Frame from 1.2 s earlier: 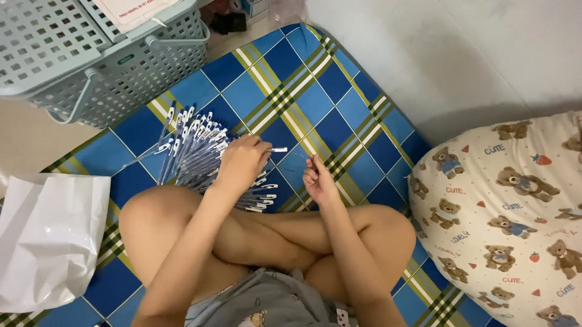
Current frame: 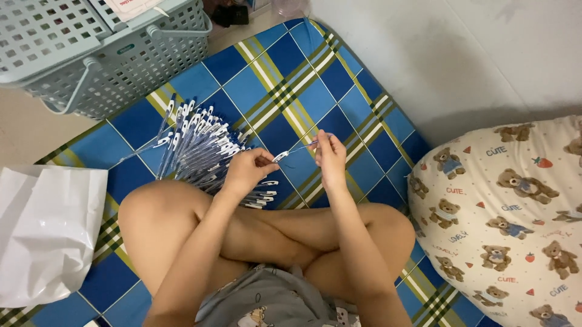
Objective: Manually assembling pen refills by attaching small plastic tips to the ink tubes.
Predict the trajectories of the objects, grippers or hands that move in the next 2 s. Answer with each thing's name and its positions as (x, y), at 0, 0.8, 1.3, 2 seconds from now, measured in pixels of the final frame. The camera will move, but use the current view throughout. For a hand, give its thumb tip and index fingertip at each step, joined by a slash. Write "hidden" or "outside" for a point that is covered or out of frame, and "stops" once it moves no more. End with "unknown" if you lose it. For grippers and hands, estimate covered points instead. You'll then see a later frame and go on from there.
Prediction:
blue pen refill with white tip: (277, 159) (280, 159) (287, 167) (279, 177)
thin elastic loop: (301, 144) (296, 147) (299, 157) hidden
left hand: (276, 167)/(274, 161) (277, 167)/(274, 163) (285, 173)/(282, 168) (273, 181)/(272, 178)
right hand: (322, 130)/(314, 139) (317, 143)/(302, 135) (310, 142)/(300, 133) (288, 172)/(285, 173)

